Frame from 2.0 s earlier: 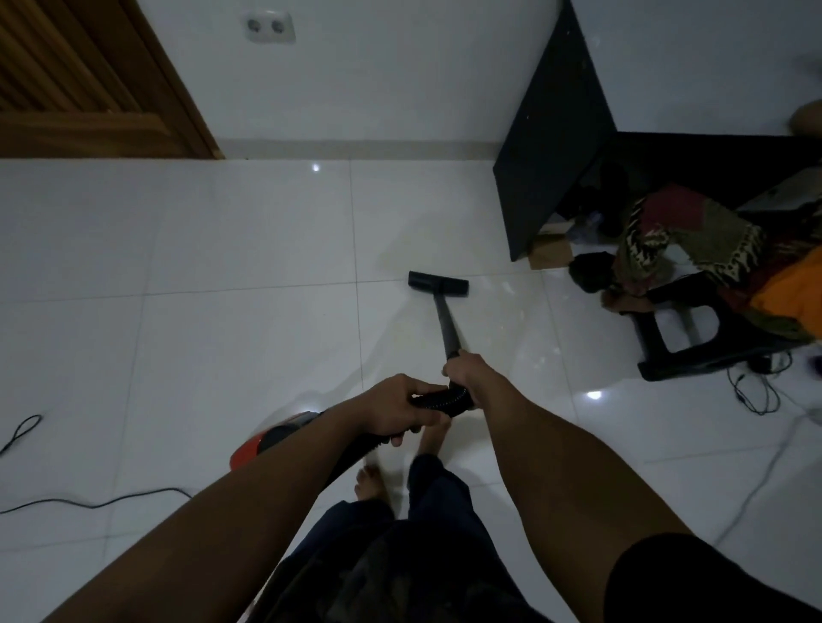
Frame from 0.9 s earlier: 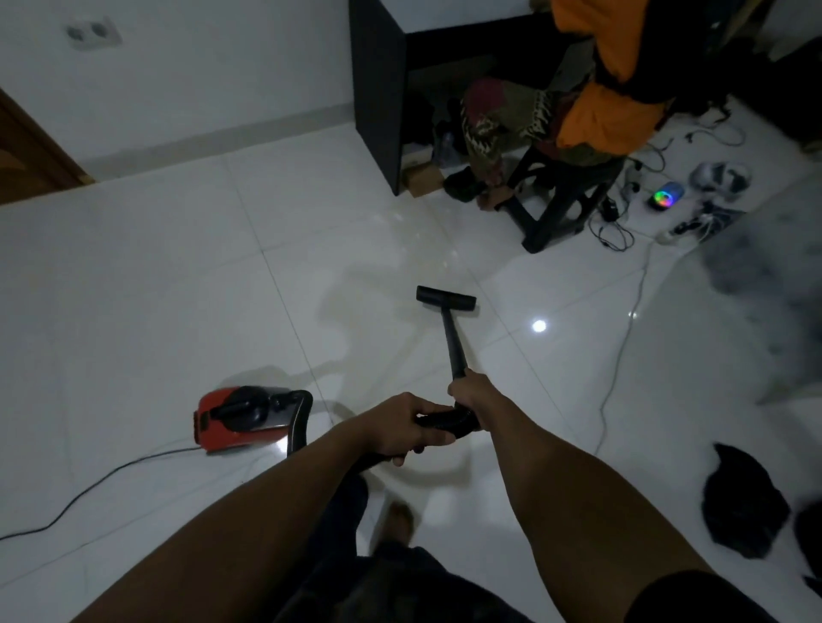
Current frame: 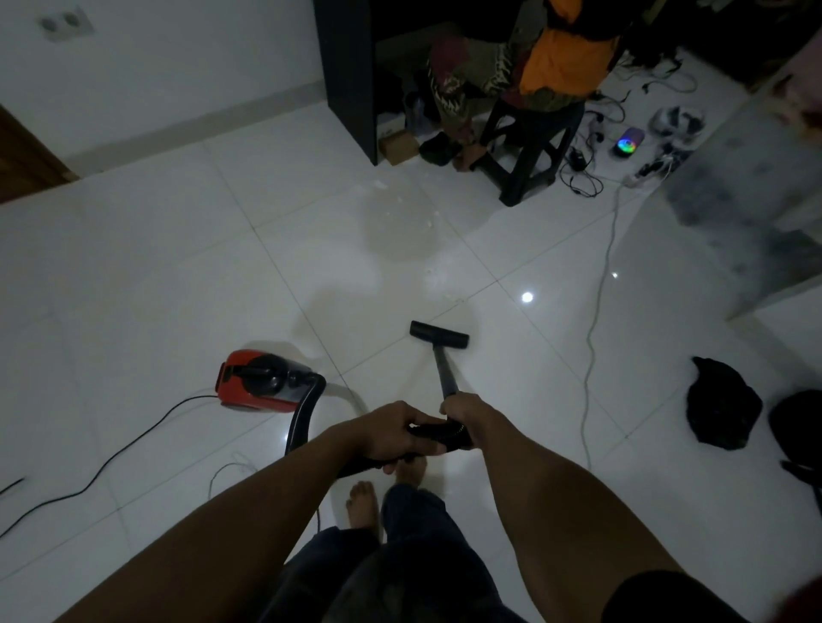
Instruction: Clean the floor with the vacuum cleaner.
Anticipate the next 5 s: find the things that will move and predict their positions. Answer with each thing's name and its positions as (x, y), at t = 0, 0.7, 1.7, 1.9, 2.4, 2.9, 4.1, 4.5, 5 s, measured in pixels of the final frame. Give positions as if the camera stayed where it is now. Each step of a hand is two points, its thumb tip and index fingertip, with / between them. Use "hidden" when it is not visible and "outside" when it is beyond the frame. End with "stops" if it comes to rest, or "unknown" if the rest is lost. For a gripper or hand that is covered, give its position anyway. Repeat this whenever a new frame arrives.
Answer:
black vacuum wand with hose and floor nozzle: (448, 382) (481, 334) (501, 267) (493, 253) (484, 193) (484, 143) (443, 103) (456, 126) (469, 171)
left hand: (441, 445)/(450, 427) (495, 408)/(487, 408) (535, 304)/(526, 301) (515, 290)/(508, 288) (515, 204)/(506, 216) (507, 156)/(505, 159) (474, 109)/(464, 111) (489, 139)/(482, 139) (498, 198)/(496, 193)
right hand: (446, 412)/(450, 414) (477, 378)/(486, 359) (500, 301)/(501, 290) (493, 289)/(495, 278) (486, 228)/(488, 222) (490, 174)/(488, 169) (445, 131)/(444, 128) (462, 158)/(459, 152) (474, 201)/(473, 192)

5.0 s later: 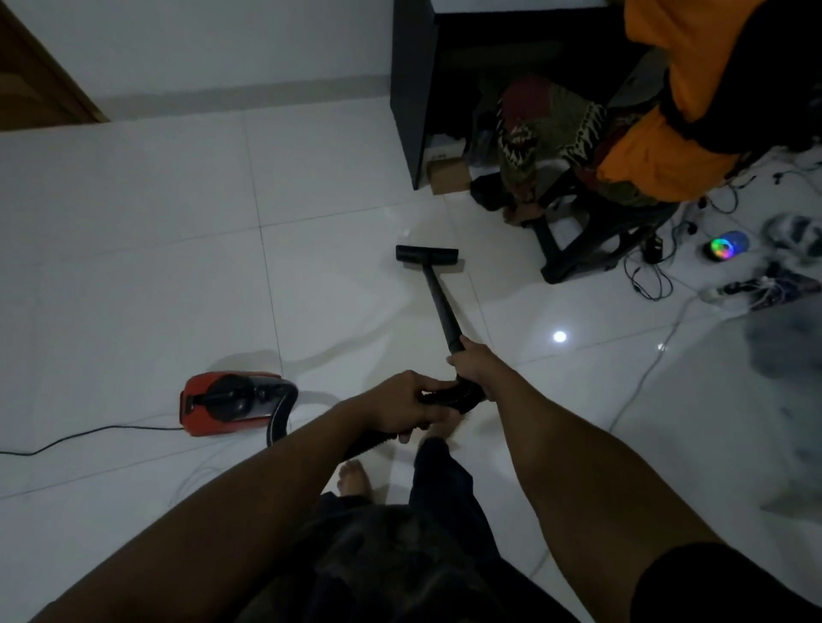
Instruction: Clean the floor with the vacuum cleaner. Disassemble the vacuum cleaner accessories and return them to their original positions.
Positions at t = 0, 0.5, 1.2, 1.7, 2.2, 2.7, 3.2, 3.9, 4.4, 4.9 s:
black vacuum wand with hose and floor nozzle: (450, 325) (413, 401) (384, 386) (426, 281) (401, 190) (373, 102) (377, 24) outside (292, 13) (152, 46)
left hand: (453, 410)/(462, 388) (417, 479)/(430, 453) (378, 464)/(384, 446) (437, 331)/(438, 327) (418, 216)/(418, 218) (377, 112)/(380, 118) (385, 27)/(384, 36) outside (319, 3)/(318, 10) (153, 38)/(135, 12)
right hand: (449, 356)/(461, 331) (424, 417)/(430, 426) (386, 405)/(394, 401) (428, 319)/(435, 302) (409, 230)/(412, 214) (380, 142)/(384, 141) (384, 67)/(389, 63) (376, 36)/(380, 34) (313, 46)/(318, 60) (160, 51)/(164, 66)

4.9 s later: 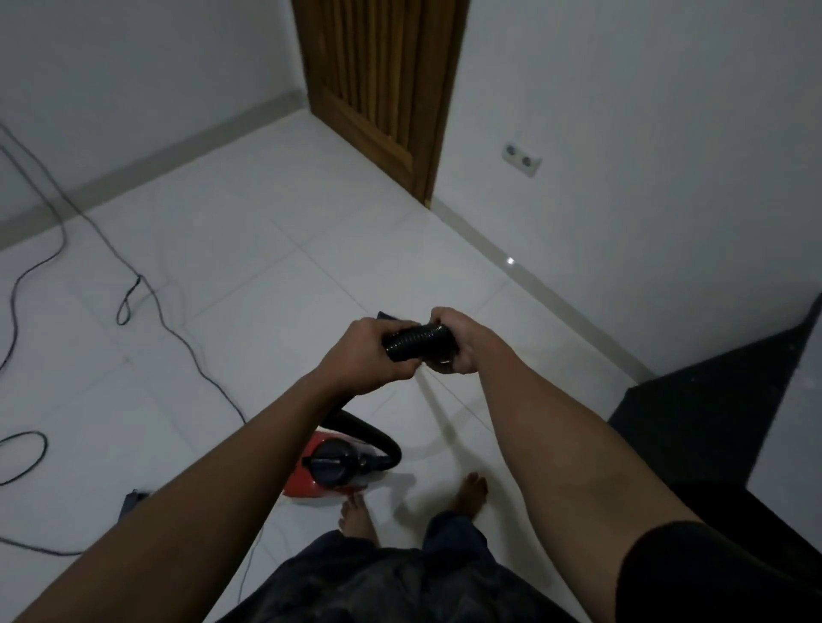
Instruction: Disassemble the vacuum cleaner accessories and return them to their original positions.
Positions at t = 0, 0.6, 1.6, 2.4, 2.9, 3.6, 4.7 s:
red and black vacuum canister: (327, 465) (327, 465) (327, 465) (327, 465) (327, 465) (310, 464) (301, 409)
black vacuum wand with hose and floor nozzle: (421, 340) (306, 344) (320, 329) (317, 367) (315, 372) (315, 374) (318, 292)
left hand: (415, 363)/(427, 333) (303, 308)/(290, 283) (295, 373)/(282, 370) (302, 377)/(297, 376) (300, 427)/(284, 441) (296, 436)/(275, 439) (314, 394)/(305, 387)
right hand: (432, 330)/(425, 337) (309, 316)/(320, 323) (304, 332)/(314, 330) (308, 384)/(304, 386) (307, 394)/(309, 379) (305, 394)/(308, 378) (303, 317)/(309, 295)

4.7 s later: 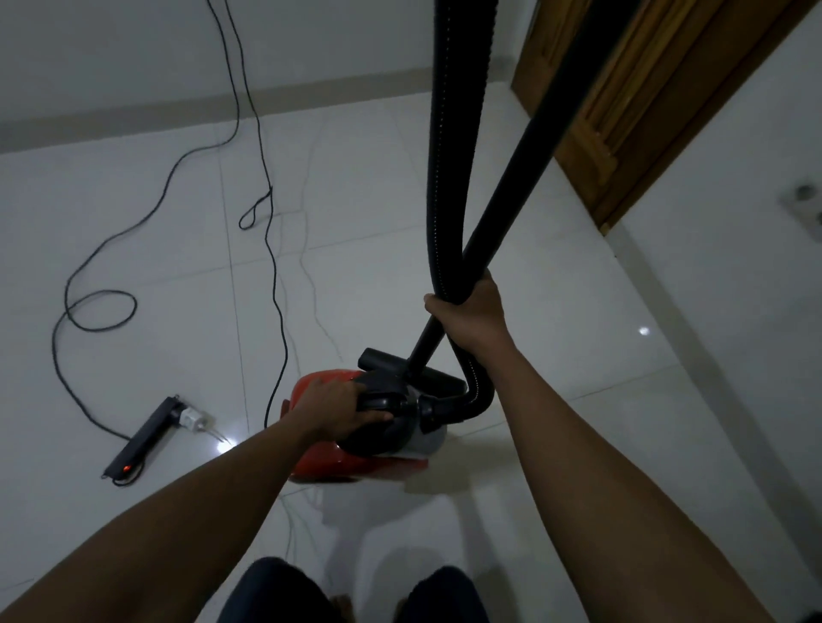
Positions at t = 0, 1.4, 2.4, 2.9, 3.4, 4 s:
red and black vacuum canister: (366, 428) outside outside hidden hidden hidden
black vacuum wand with hose and floor nozzle: (467, 272) outside outside outside outside outside
left hand: (391, 410)/(383, 390) outside outside unknown
right hand: (430, 299)/(453, 271) outside outside unknown

